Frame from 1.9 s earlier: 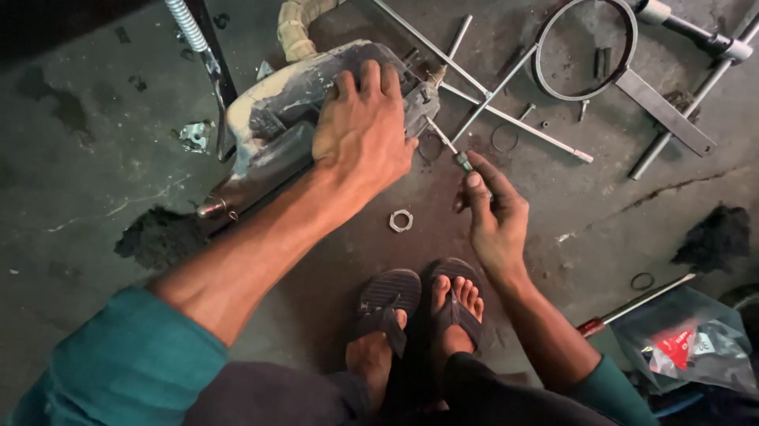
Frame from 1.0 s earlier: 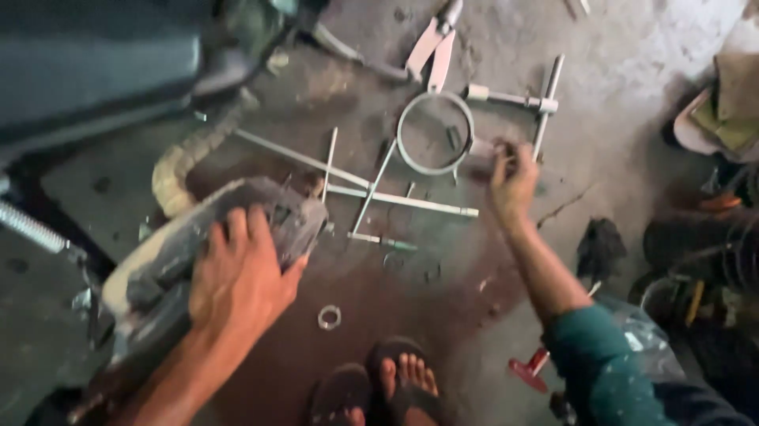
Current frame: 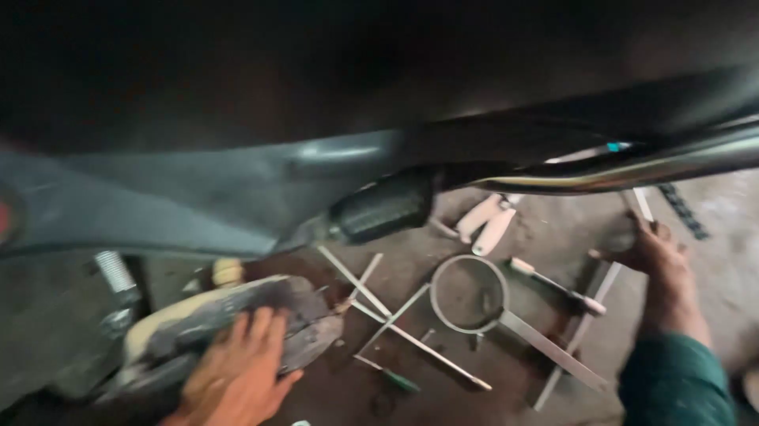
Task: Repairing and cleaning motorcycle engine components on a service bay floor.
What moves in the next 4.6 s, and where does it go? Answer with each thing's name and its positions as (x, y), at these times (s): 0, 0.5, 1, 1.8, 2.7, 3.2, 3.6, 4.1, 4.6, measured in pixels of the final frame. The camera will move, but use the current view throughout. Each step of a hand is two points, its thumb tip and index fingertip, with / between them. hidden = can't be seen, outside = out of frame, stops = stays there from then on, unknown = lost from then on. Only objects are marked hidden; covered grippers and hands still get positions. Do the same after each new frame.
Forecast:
dusty black air filter housing: (219, 346) (199, 356) (187, 322) (207, 314) (211, 316) (212, 315) (207, 315) (242, 332) (198, 324)
long teal-handled screwdriver: (634, 189) (606, 215) (482, 425) (357, 421) (354, 408) (364, 402) (379, 417) (366, 407) (361, 405)
left hand: (294, 378)/(275, 310) (284, 382)/(270, 315) (282, 355)/(264, 297) (289, 344)/(278, 277) (292, 346)/(279, 278) (293, 346)/(280, 278) (290, 348)/(288, 289) (292, 350)/(268, 288) (285, 352)/(268, 290)
right hand: (598, 253)/(629, 207) (598, 235)/(599, 248) outside outside outside/(374, 421) outside/(384, 416) outside outside outside

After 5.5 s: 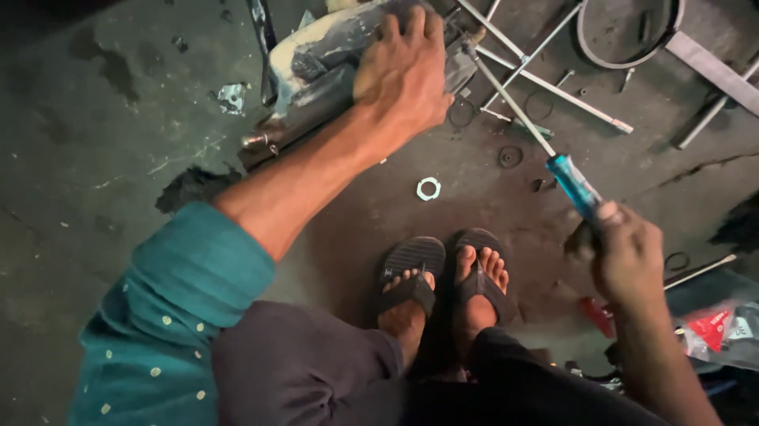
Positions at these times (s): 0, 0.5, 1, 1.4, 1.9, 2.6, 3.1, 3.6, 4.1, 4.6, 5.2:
dusty black air filter housing: (350, 71) (356, 69) (360, 69) (354, 74) (351, 74) (354, 75) (350, 69) (352, 67) (354, 75) (401, 92) (467, 85)
long teal-handled screwdriver: (543, 144) (552, 145) (547, 143) (536, 144) (538, 146) (537, 146) (541, 143) (549, 140) (643, 155) (570, 177) (601, 175)
left hand: (444, 100)/(424, 12) (451, 100)/(433, 10) (455, 98)/(434, 14) (450, 97)/(427, 17) (444, 105)/(425, 25) (445, 101)/(427, 13) (446, 98)/(428, 12) (446, 101)/(428, 9) (440, 104)/(425, 14) (397, 153)/(375, 51) (462, 141)/(445, 36)
right hand: (594, 209)/(597, 201) (599, 208)/(597, 188) (626, 198)/(581, 208) (614, 196)/(582, 194) (583, 207)/(583, 190) (581, 197)/(573, 187) (569, 208)/(579, 181) (575, 196)/(588, 165) (691, 191)/(724, 188) (552, 187)/(568, 181) (577, 171)/(583, 164)

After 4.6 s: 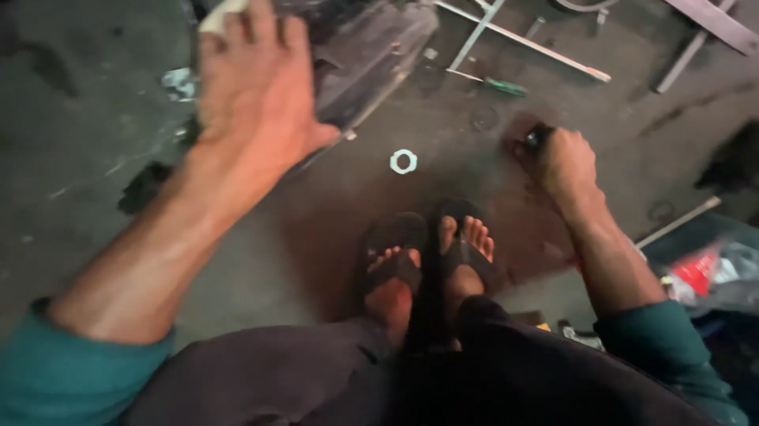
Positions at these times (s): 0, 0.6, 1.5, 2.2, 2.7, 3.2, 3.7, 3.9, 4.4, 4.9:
dusty black air filter housing: (320, 65) (389, 50) (389, 70) (391, 69) (391, 67) (378, 71) (368, 74) (365, 72) (363, 63) (377, 62)
long teal-handled screwdriver: (536, 138) (560, 137) (505, 63) (549, 150) (546, 134) (458, 26) (430, 40) (420, 53) (588, 106) (579, 46)
small dark screw: hidden hidden hidden hidden (516, 144) (384, 10) (377, 8) (369, 11) (380, 20) (391, 28)
left hand: (328, 135)/(280, 18) (395, 116)/outside (382, 49)/outside (382, 24)/(377, 2) (375, 29)/outside (373, 32)/outside (368, 33)/outside (365, 30)/outside (382, 31)/outside (382, 18)/outside
right hand: (518, 151)/(535, 143) (535, 134)/(541, 126) (475, 72)/(465, 57) (533, 154)/(530, 130) (531, 141)/(534, 126) (412, 24)/(417, 1) (393, 13)/(405, 3) (375, 25)/(392, 17) (719, 61)/(687, 48) (743, 88)/(732, 34)

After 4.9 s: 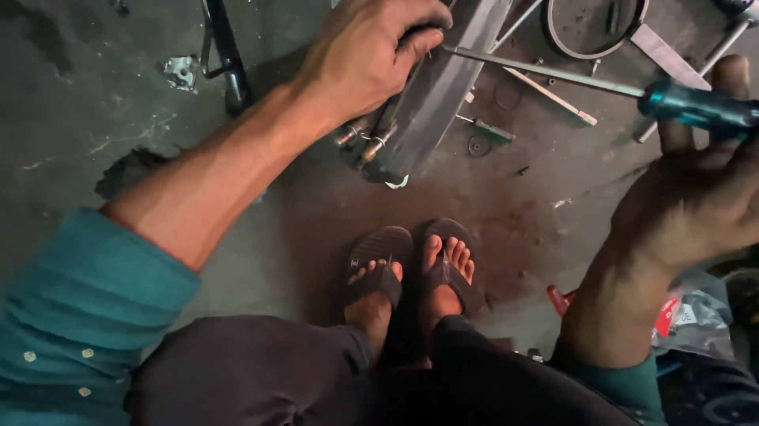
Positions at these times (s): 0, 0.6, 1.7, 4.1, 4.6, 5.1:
dusty black air filter housing: (427, 77) (426, 76) (428, 74) (434, 59) stops
long teal-handled screwdriver: (617, 89) (615, 80) (617, 69) hidden (617, 105) (609, 105)
small dark screw: (446, 47) (448, 37) (445, 24) hidden (456, 32) (450, 32)
left hand: (440, 37)/(443, 19) (438, 37)/(441, 21) (431, 58)/outside (440, 63)/outside (439, 57)/outside (444, 54)/outside
right hand: outside/(758, 97) outside/(740, 95) (742, 110)/(713, 105) unknown

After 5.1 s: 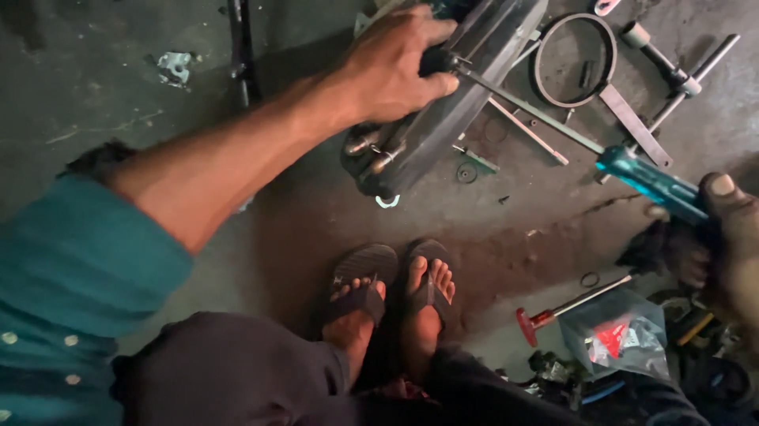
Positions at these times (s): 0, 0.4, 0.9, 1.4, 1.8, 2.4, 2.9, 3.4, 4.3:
dusty black air filter housing: (445, 85) (443, 85) (442, 84) (442, 81) (432, 87) (439, 85) (436, 83) (429, 94) (437, 88)
long teal-handled screwdriver: (589, 146) (586, 151) (582, 145) (583, 148) (577, 139) (580, 145) (572, 143) (749, 202) (509, 207)
small dark screw: (457, 65) (457, 62) (454, 62) (454, 63) (442, 62) (445, 61) (442, 58) hidden hidden
left hand: (452, 84)/(449, 25) (451, 79)/(448, 19) (450, 79)/(448, 21) (448, 82)/(446, 30) (444, 82)/(445, 26) (444, 82)/(441, 21) (442, 78)/(438, 21) (407, 54)/(390, 26) (388, 177)/(362, 106)
right hand: (697, 173)/(674, 213) (671, 220)/(657, 201) (640, 208)/(624, 169) (631, 202)/(630, 161) (647, 195)/(658, 165) (631, 201)/(639, 161) (633, 189)/(629, 164) (737, 206)/(728, 188) (482, 201)/(482, 186)

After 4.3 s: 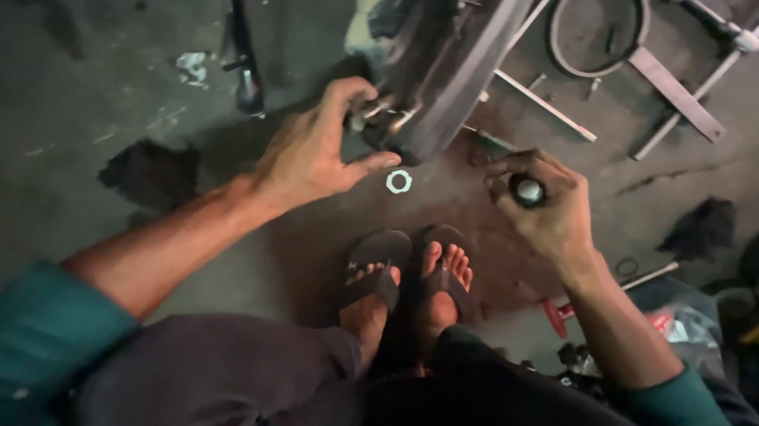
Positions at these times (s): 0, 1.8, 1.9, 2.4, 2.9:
dusty black air filter housing: (441, 65) (430, 54) (436, 55) stops
long teal-handled screwdriver: (529, 191) (576, 216) (562, 225) (554, 219) (543, 223)
small dark screw: hidden (433, 146) (411, 156) (406, 147) (396, 144)
left hand: (394, 163)/(363, 90) (388, 167)/(390, 147) (385, 166)/(393, 143) (384, 167)/(392, 142) (387, 162)/(389, 124)
right hand: (499, 185)/(498, 169) (677, 267)/(694, 263) (698, 304)/(680, 272) (679, 282)/(680, 264) (652, 295)/(670, 276)

